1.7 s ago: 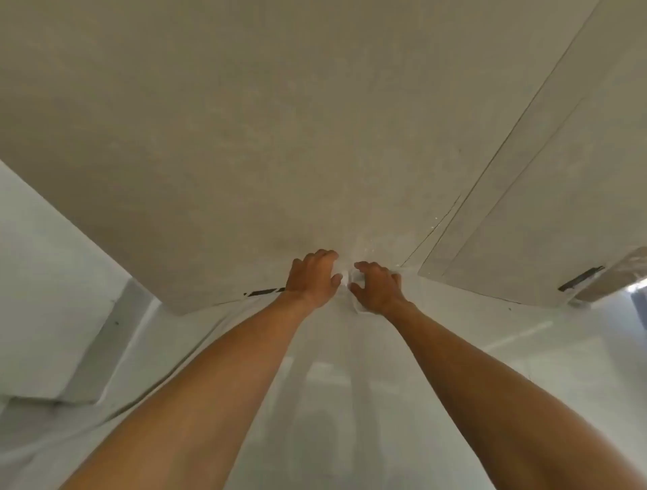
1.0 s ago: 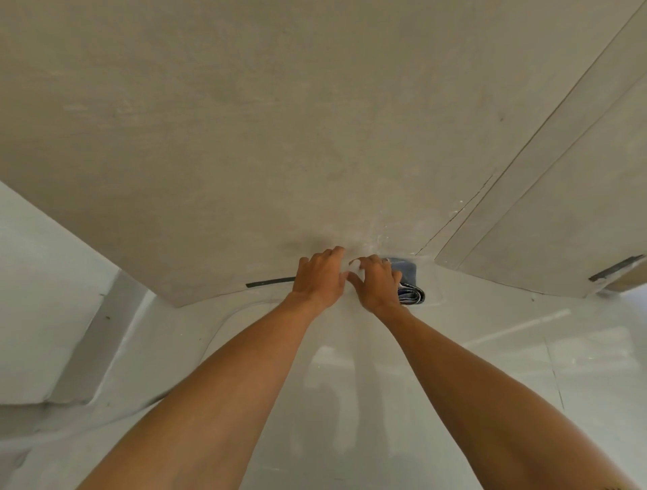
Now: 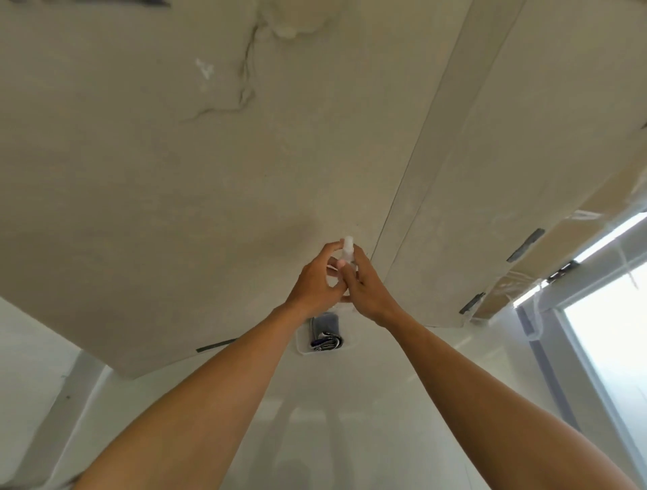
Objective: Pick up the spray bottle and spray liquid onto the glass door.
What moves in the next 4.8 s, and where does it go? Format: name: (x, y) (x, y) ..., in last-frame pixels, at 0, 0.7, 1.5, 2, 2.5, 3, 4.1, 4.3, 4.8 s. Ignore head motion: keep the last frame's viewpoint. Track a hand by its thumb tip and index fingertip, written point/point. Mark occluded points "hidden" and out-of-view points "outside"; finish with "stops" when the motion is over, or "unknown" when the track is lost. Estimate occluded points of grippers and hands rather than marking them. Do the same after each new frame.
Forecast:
small clear spray bottle: (347, 258) outside hidden hidden hidden hidden hidden hidden hidden
left hand: (348, 274)/(348, 243) outside unknown
right hand: (340, 259)/(340, 241) outside unknown

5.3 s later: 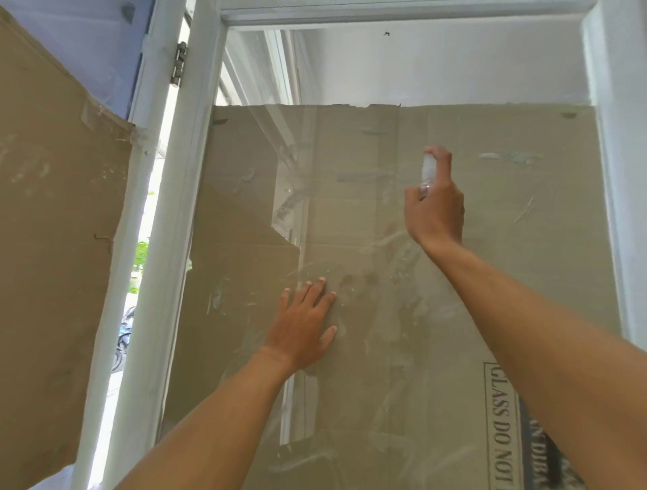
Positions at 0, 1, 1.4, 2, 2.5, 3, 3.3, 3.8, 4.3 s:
small clear spray bottle: (428, 180) (497, 231) (542, 257) (578, 298) (607, 391) (619, 423) (536, 412) (425, 393) (381, 399)
left hand: (336, 323)/(333, 288) (392, 354)/(389, 318) (416, 377)/(413, 338) (432, 413)/(427, 372) (446, 450)/(440, 405) (436, 473)/(432, 427) (399, 486)/(395, 438) outside/(341, 464) outside/(332, 485)
right hand: (424, 192)/(428, 152) (492, 244)/(496, 203) (533, 268)/(539, 230) (565, 307)/(577, 268) (593, 397)/(602, 356) (601, 427)/(612, 387) (525, 417)/(528, 377) (419, 396)/(420, 360) (374, 404)/(375, 364)

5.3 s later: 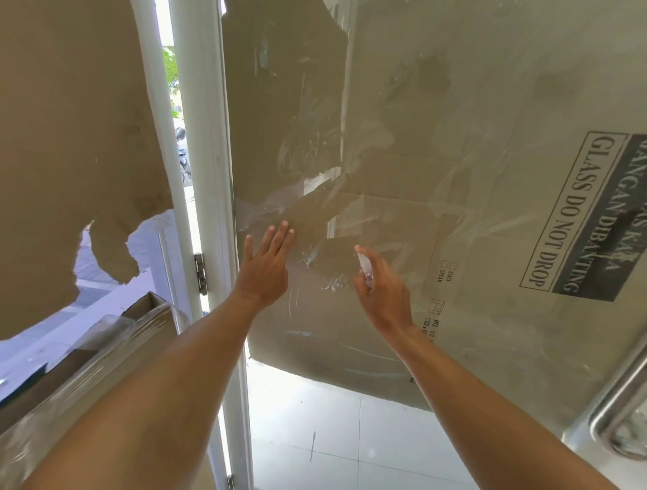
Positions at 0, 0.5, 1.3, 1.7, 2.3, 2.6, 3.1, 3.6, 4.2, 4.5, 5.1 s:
small clear spray bottle: (367, 272) (379, 307) (456, 349) (476, 367) (541, 426) (550, 430) (526, 431) (481, 444) outside outside outside
left hand: (278, 266)/(288, 228) (287, 269)/(294, 233) (362, 298)/(369, 263) (372, 305)/(379, 273) (422, 343)/(434, 315) (424, 348)/(434, 319) (424, 364)/(432, 335) (429, 435)/(425, 409) outside outside outside
right hand: (363, 275)/(357, 247) (374, 309)/(371, 281) (450, 349)/(451, 325) (468, 367)/(473, 341) (537, 428)/(541, 400) (545, 431)/(547, 405) (514, 429)/(529, 407) (469, 443)/(472, 434) outside outside outside

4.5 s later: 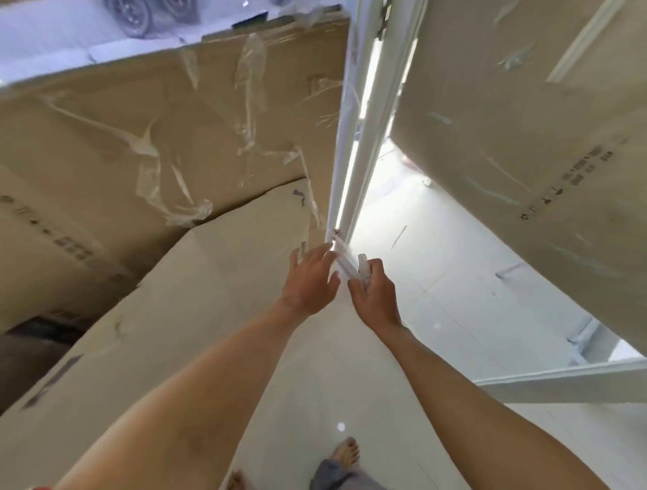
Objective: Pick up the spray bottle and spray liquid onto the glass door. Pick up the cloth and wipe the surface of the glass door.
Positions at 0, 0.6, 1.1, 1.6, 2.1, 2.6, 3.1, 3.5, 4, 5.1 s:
small clear spray bottle: (364, 272) (266, 315) (252, 345) (237, 360) (217, 369) (209, 375) (209, 376) stops
folded gray cloth: hidden hidden (230, 357) (230, 357) (230, 357) (230, 357) (230, 357) (231, 357) (233, 362) (252, 358)
left hand: (334, 271)/(337, 254) (244, 321)/(243, 307) (242, 349)/(238, 341) (237, 361)/(232, 355) (221, 368)/(217, 365) (212, 374)/(207, 372) (213, 374)/(206, 372) (217, 368)/(210, 364) (223, 361)/(238, 359) (243, 348)/(243, 340)
right hand: (354, 279)/(361, 273) (260, 323)/(264, 311) (245, 353)/(248, 343) (235, 363)/(234, 344) (218, 373)/(217, 351) (232, 362)/(231, 351) (231, 365)/(236, 352) (242, 356)/(238, 352) (238, 353)/(233, 351) (252, 351)/(251, 343)

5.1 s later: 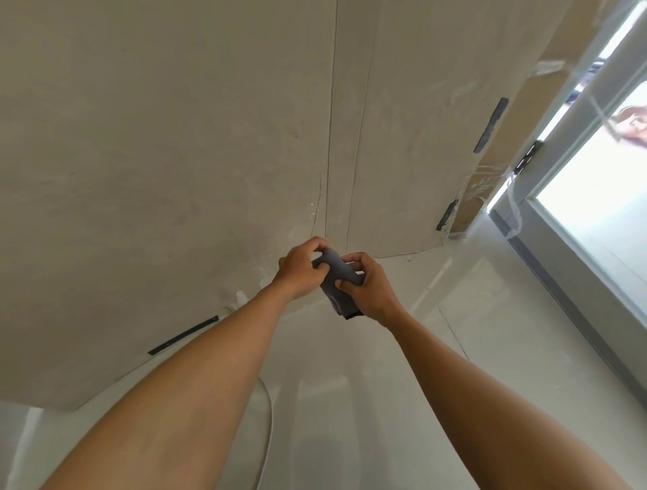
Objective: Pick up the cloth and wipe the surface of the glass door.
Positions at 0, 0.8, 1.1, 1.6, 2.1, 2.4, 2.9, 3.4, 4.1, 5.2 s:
folded gray cloth: (341, 282) outside hidden hidden hidden hidden hidden hidden hidden hidden
left hand: (324, 264)/(330, 250) (609, 46)/(578, 59) outside unknown
right hand: (339, 278)/(342, 262) (620, 74)/(598, 82) unknown

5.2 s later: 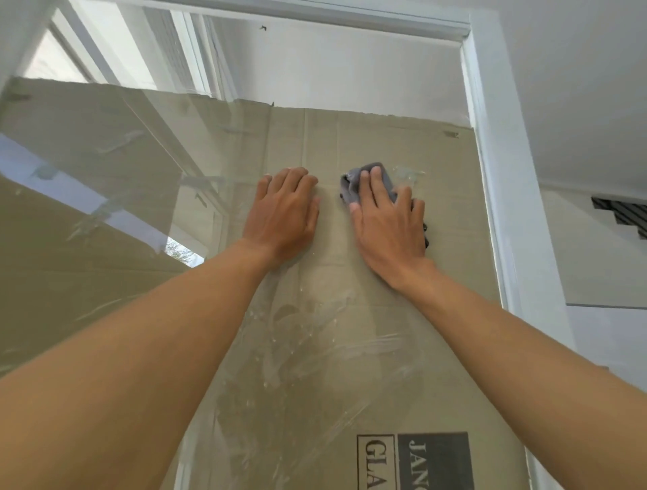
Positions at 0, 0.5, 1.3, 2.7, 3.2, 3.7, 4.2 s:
folded gray cloth: (376, 197) (409, 202) (375, 159) (466, 157) (475, 203) (410, 182) (449, 160)
left hand: (313, 199)/(310, 186) (329, 194)/(328, 179) (337, 181)/(333, 172) (383, 183)/(377, 173) (379, 191)/(373, 177) (353, 190)/(350, 177) (335, 191)/(333, 175)
right hand: (358, 204)/(371, 173) (393, 199)/(408, 172) (362, 158)/(353, 130) (453, 158)/(467, 128) (461, 201)/(476, 169) (395, 181)/(405, 144) (434, 157)/(444, 126)

